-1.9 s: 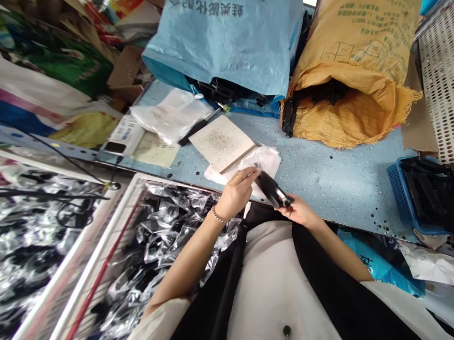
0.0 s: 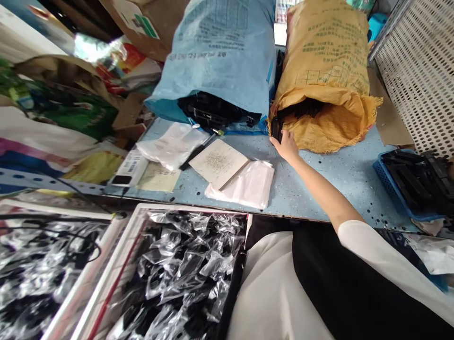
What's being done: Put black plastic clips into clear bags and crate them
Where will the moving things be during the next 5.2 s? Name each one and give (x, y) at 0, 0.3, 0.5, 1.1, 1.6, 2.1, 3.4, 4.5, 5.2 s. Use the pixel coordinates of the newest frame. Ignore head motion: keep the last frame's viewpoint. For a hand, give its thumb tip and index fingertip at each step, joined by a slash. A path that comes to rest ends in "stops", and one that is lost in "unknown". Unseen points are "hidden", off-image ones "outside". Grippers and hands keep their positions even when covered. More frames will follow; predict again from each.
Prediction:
black plastic clip: (276, 128) (284, 137) (280, 166) (310, 187) (307, 181) (301, 163) (318, 183) stops
black plastic clip: hidden hidden hidden hidden hidden hidden (319, 112) (302, 155) (301, 177)
right hand: (271, 140)/(279, 134) (286, 138)/(282, 139) (287, 176)/(283, 169) (315, 172)/(317, 176) (307, 201)/(314, 204) (301, 191)/(303, 193) (313, 125)/(312, 114) (308, 166)/(307, 172) (302, 118)/(301, 125)

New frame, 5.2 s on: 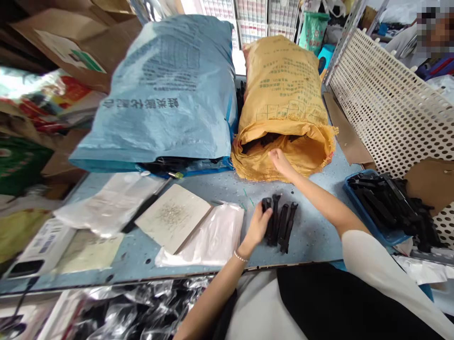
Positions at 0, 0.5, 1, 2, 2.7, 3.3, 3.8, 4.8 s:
black plastic clip: (271, 219) (286, 230) stops
black plastic clip: hidden (272, 148) (269, 213) (257, 221) (270, 222) stops
black plastic clip: hidden hidden hidden hidden (270, 153) (268, 224) (267, 233) (262, 224)
left hand: (271, 209)/(269, 201) (263, 191)/(257, 180) (279, 206)/(276, 204) (268, 226)/(245, 202) (259, 200)/(260, 191) (272, 214)/(279, 216) (264, 212)/(280, 220) (259, 217)/(253, 204)
right hand: (266, 152)/(268, 157) (272, 163)/(276, 159) (276, 191)/(279, 190) unknown

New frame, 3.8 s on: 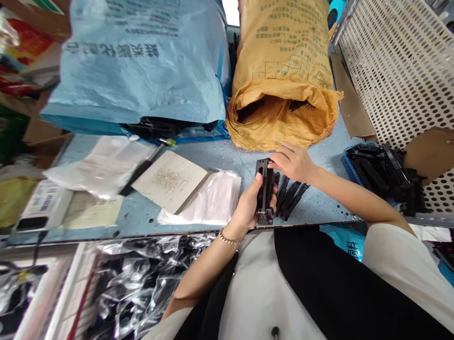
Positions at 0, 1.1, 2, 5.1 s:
black plastic clip: (294, 199) (294, 199) (294, 199) (310, 189)
left hand: (262, 171)/(278, 183) (257, 184)/(251, 173) (254, 159)/(271, 163) unknown
right hand: (269, 168)/(272, 166) (294, 101)/(292, 98) (275, 180)/(271, 167) (308, 183)/(307, 176)

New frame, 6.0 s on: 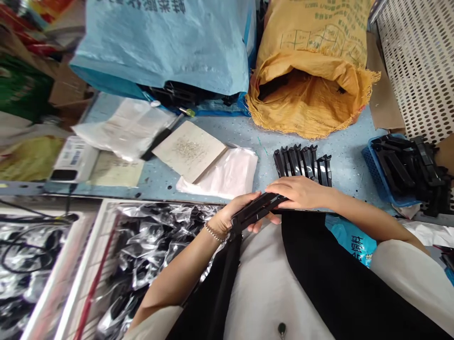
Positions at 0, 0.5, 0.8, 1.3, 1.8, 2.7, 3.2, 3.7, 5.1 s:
black plastic clip: (282, 162) (282, 162) (282, 162) (282, 162) (282, 162) (282, 162) (282, 162) (285, 170) (244, 184)
black plastic clip: (257, 210) (276, 160) (269, 165) (251, 182) (251, 183) (246, 172) hidden hidden hidden
clear plastic bag: hidden (235, 173) (235, 174) (234, 175) (233, 173) (244, 168) hidden hidden hidden
left hand: (260, 189)/(276, 209) (240, 176)/(239, 178) (236, 173)/(235, 178) (228, 171)/(223, 172) (214, 172)/(223, 169) (258, 205)/(270, 185) (198, 253)/(194, 248) (218, 229)/(218, 230) (214, 174)/(225, 164)
right hand: (279, 205)/(267, 192) (285, 177)/(280, 177) (281, 180)/(274, 183) (267, 185)/(265, 199) (261, 191)/(261, 203) (258, 190)/(260, 190) (257, 194)/(254, 192) (288, 159)/(276, 158) (247, 189)/(248, 194)

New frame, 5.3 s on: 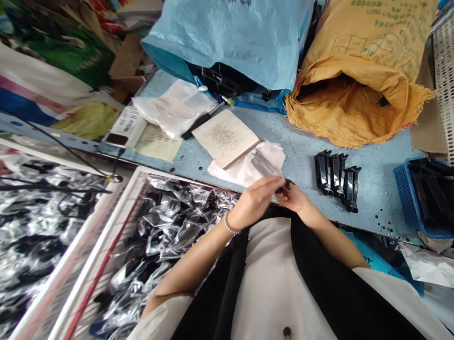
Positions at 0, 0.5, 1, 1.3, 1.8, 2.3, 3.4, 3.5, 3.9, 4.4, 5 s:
black plastic clip: (323, 172) (323, 172) (303, 173) (307, 166) (287, 174) (284, 179) (278, 180) (272, 175) (232, 172) hidden hidden
clear plastic bag: hidden (255, 168) (255, 168) (261, 167) (263, 173) (259, 168) (265, 154) (275, 158) (259, 154) hidden hidden
left hand: (267, 188)/(281, 178) (206, 238)/(217, 229) unknown
right hand: (274, 181)/(275, 185) (309, 173)/(298, 167) (316, 171)/(311, 170) (312, 179)/(308, 177) (294, 189)/(291, 192) (289, 193)/(291, 198) (291, 194)/(283, 196) (294, 188)/(289, 191) (284, 181)/(283, 175) (289, 183)/(289, 177) (346, 166)/(334, 156)

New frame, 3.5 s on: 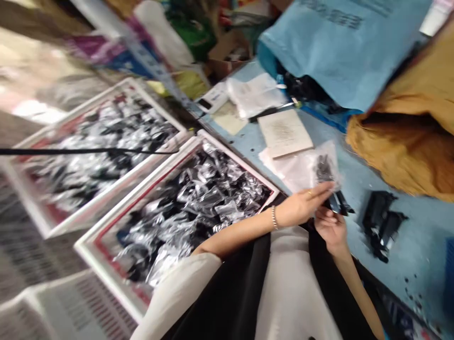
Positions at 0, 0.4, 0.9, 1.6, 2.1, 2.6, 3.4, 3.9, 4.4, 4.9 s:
black plastic clip: (375, 212) (375, 212) (375, 212) (375, 212) (358, 187) (343, 190) (321, 184) (302, 168) hidden hidden
black plastic clip: (331, 185) (308, 164) hidden hidden hidden hidden hidden hidden hidden hidden
clear plastic bag: (324, 170) (314, 161) hidden hidden hidden hidden hidden hidden hidden hidden
left hand: (316, 203)/(336, 190) (327, 207)/(340, 192) (197, 181)/(194, 180) (304, 175)/(304, 175) (303, 175)/(301, 177) (299, 176)/(300, 176) (298, 175)/(316, 165) (309, 202)/(317, 194) (210, 167)/(208, 168) (296, 169)/(295, 173)
right hand: (327, 205)/(320, 206) (323, 195)/(325, 189) (326, 199)/(326, 193) (390, 209)/(380, 192) (356, 201)/(352, 201) (341, 203)/(333, 208) (317, 189)/(308, 193) (314, 194)/(314, 184) (339, 205)/(337, 199) (411, 230)/(404, 222)

